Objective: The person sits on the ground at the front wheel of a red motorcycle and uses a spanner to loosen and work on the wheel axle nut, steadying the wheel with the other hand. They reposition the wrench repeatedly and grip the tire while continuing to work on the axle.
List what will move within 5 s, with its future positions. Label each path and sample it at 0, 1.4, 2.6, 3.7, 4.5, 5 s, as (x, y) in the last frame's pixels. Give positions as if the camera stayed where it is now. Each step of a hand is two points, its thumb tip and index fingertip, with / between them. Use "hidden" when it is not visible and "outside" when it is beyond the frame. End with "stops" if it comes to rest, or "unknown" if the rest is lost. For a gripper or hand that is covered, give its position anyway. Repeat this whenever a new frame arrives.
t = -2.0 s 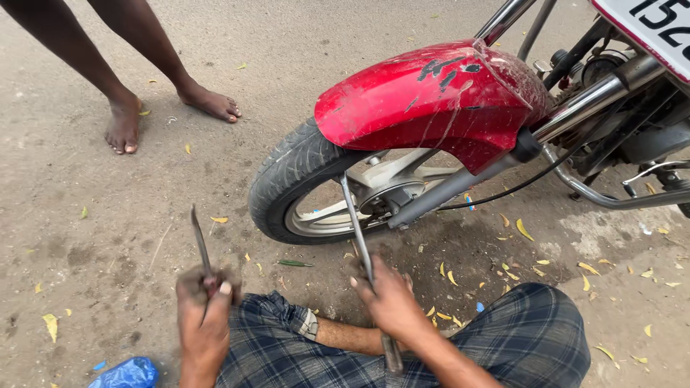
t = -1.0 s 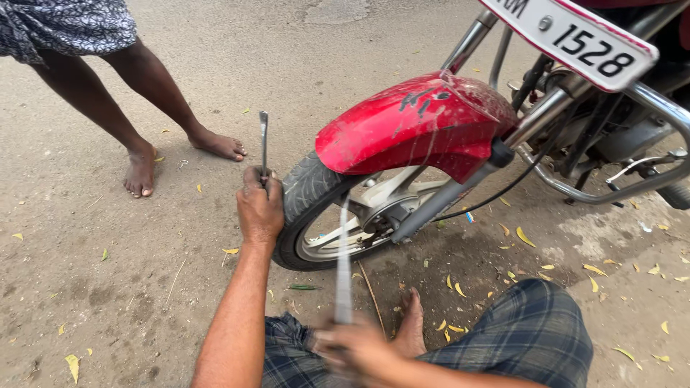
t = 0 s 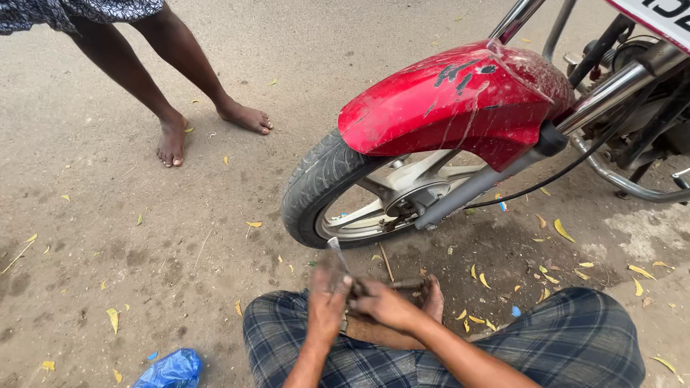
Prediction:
long metal tire lever: (399, 285) (399, 285) (399, 285) (399, 285) (377, 272) (264, 283)
red-handled flat screwdriver: (345, 269) (428, 226) (429, 233) (379, 196) (374, 191) (373, 196)
motorcycle front wheel: (361, 192) (385, 206) (380, 207) (365, 183) stops
left hand: (346, 276)/(327, 251) (380, 233)/(346, 177) (376, 233)/(344, 169) (328, 232)/(300, 224) (373, 278)/(377, 271) (286, 278)/(286, 262)
right hand: (352, 303)/(350, 294) (475, 274)/(447, 229) (453, 265)/(438, 233) (375, 204)/(381, 191) (372, 204)/(377, 188) (371, 214)/(378, 193)

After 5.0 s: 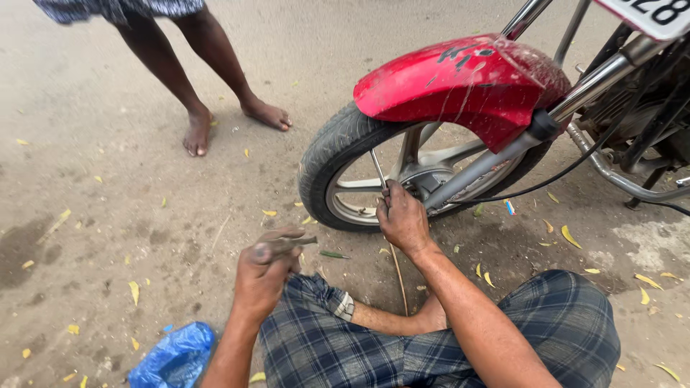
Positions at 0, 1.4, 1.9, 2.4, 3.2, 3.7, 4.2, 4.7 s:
long metal tire lever: (282, 247) (296, 274) (262, 236) (288, 239) (341, 286) (354, 261) (353, 236) (359, 232)
red-handled flat screwdriver: (384, 184) (381, 171) (379, 182) (374, 186) (372, 192) (376, 178) (368, 156) (387, 171)
left hand: (300, 250)/(301, 236) (281, 311)/(287, 282) (247, 252)/(259, 243) (275, 267)/(282, 254) (365, 338)/(355, 323) (386, 300)/(384, 299) (381, 263)/(384, 275) (386, 248)/(385, 242)
right hand: (381, 201)/(389, 182) (391, 201)/(396, 191) (371, 208)/(371, 179) (365, 210)/(370, 181) (359, 220)/(367, 187) (364, 199)/(370, 175) (356, 174)/(360, 160) (379, 198)/(384, 181)

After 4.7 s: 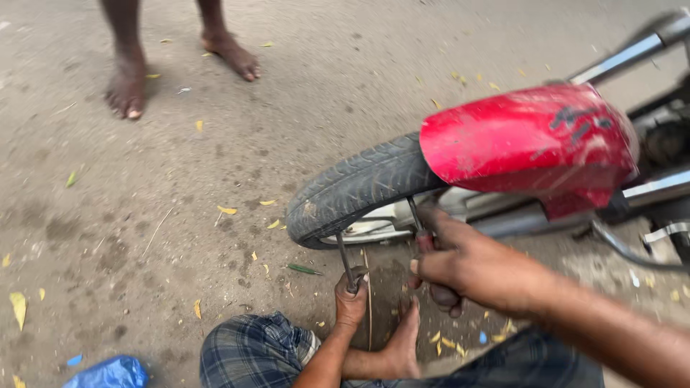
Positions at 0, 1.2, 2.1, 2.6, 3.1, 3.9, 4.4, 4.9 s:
long metal tire lever: (346, 262) (333, 284) (364, 279) (368, 287) (378, 276) hidden hidden hidden
red-handled flat screwdriver: (418, 224) (435, 255) (428, 249) (443, 275) (438, 286) hidden hidden hidden
left hand: (366, 273)/(364, 264) (346, 295)/(337, 308) (396, 282)/(395, 269) (395, 294)/(378, 249) (401, 283)/(402, 250) (384, 263)/(373, 235) (386, 286)/(376, 264) (352, 260)/(345, 253)
right hand: (411, 264)/(407, 229) (432, 282)/(445, 250) (433, 310)/(439, 266) (446, 322)/(465, 304) (436, 327)/(457, 315) (427, 251)/(430, 230) (431, 221)/(435, 205) (391, 235)/(401, 222)

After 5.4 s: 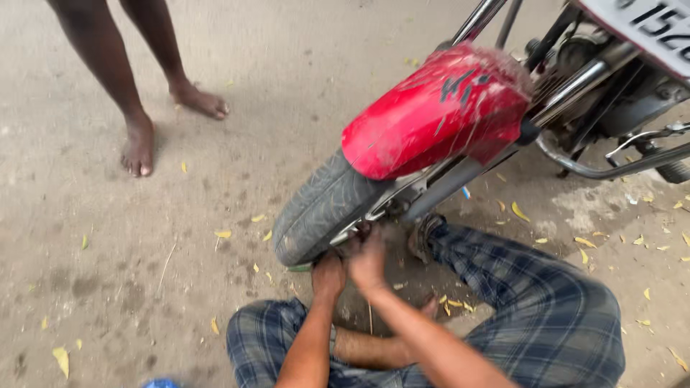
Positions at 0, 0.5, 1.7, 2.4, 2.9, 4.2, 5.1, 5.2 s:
red-handled flat screwdriver: hidden hidden hidden hidden hidden (401, 256) (414, 247) (415, 242)
motorcycle front wheel: (336, 210) (336, 210) (336, 210) (336, 210) (344, 214) (349, 198) (362, 212) (362, 209)
left hand: (347, 251)/(339, 246) (352, 250)/(343, 246) (329, 263)/(320, 260) (294, 266)/(290, 265) (285, 210)/(283, 200) (345, 201)/(295, 158) (361, 228)/(319, 165) (360, 224)/(321, 166)
right hand: (362, 227)/(369, 218) (369, 238)/(372, 227) (372, 234)/(371, 225) (429, 197)/(434, 181) (409, 207)/(421, 193) (407, 283)/(413, 266) (427, 281)/(434, 247) (429, 278)/(435, 244)

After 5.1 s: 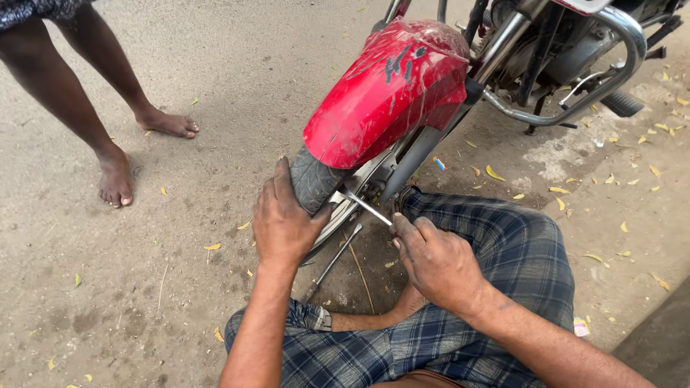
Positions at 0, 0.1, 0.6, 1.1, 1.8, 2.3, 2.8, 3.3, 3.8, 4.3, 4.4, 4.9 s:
red-handled flat screwdriver: (383, 219) (383, 214) (372, 198) hidden hidden (377, 205) (373, 215) (354, 204) (371, 217) (369, 209) (363, 204) hidden
motorcycle front wheel: (329, 196) (330, 193) (333, 184) (348, 177) (367, 186) (349, 184) (335, 194) (333, 194) (322, 196) (331, 192) (334, 189) (340, 180)
left hand: (334, 212)/(280, 159) (331, 208)/(283, 160) (333, 204)/(287, 162) (341, 207)/(299, 161) (354, 222)/(314, 175) (342, 208)/(286, 155) (341, 211)/(289, 156) (310, 181)/(275, 155) (318, 214)/(265, 159) (323, 210)/(280, 161) (325, 209)/(281, 160) (330, 215)/(290, 163)
right hand: (401, 248)/(401, 216) (401, 245)/(400, 212) (414, 234)/(383, 198) (385, 191)/(364, 178) (429, 203)/(423, 194) (401, 229)/(385, 206) (396, 247)/(382, 222) (375, 224)/(361, 210) (385, 245)/(387, 215) (414, 240)/(387, 203) (405, 236)/(382, 200) (365, 205)/(359, 189)

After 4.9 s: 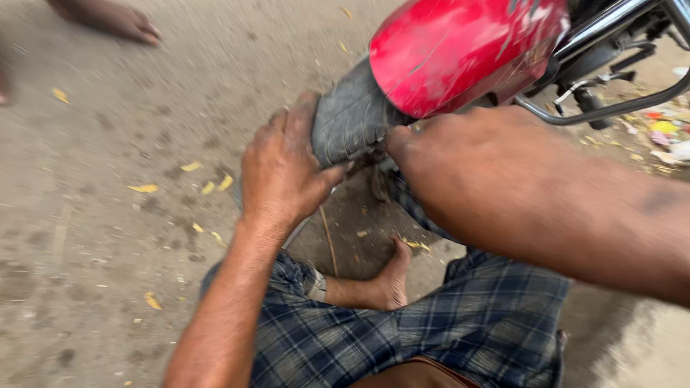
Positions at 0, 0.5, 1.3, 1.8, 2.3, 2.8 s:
red-handled flat screwdriver: hidden hidden (418, 189) (385, 189) (364, 184) (411, 186)
motorcycle front wheel: (347, 127) (344, 117) (356, 178) (342, 170) (340, 163) (352, 166)
left hand: (344, 171)/(309, 92) (353, 161)/(303, 69) (388, 147)/(365, 110) (371, 120)/(347, 81) (346, 171)/(314, 92) (350, 174)/(307, 94)
right hand: (436, 175)/(422, 150) (431, 170)/(402, 134) (464, 236)/(426, 190) (400, 235)/(396, 201) (372, 204)/(378, 176) (435, 225)/(429, 191)

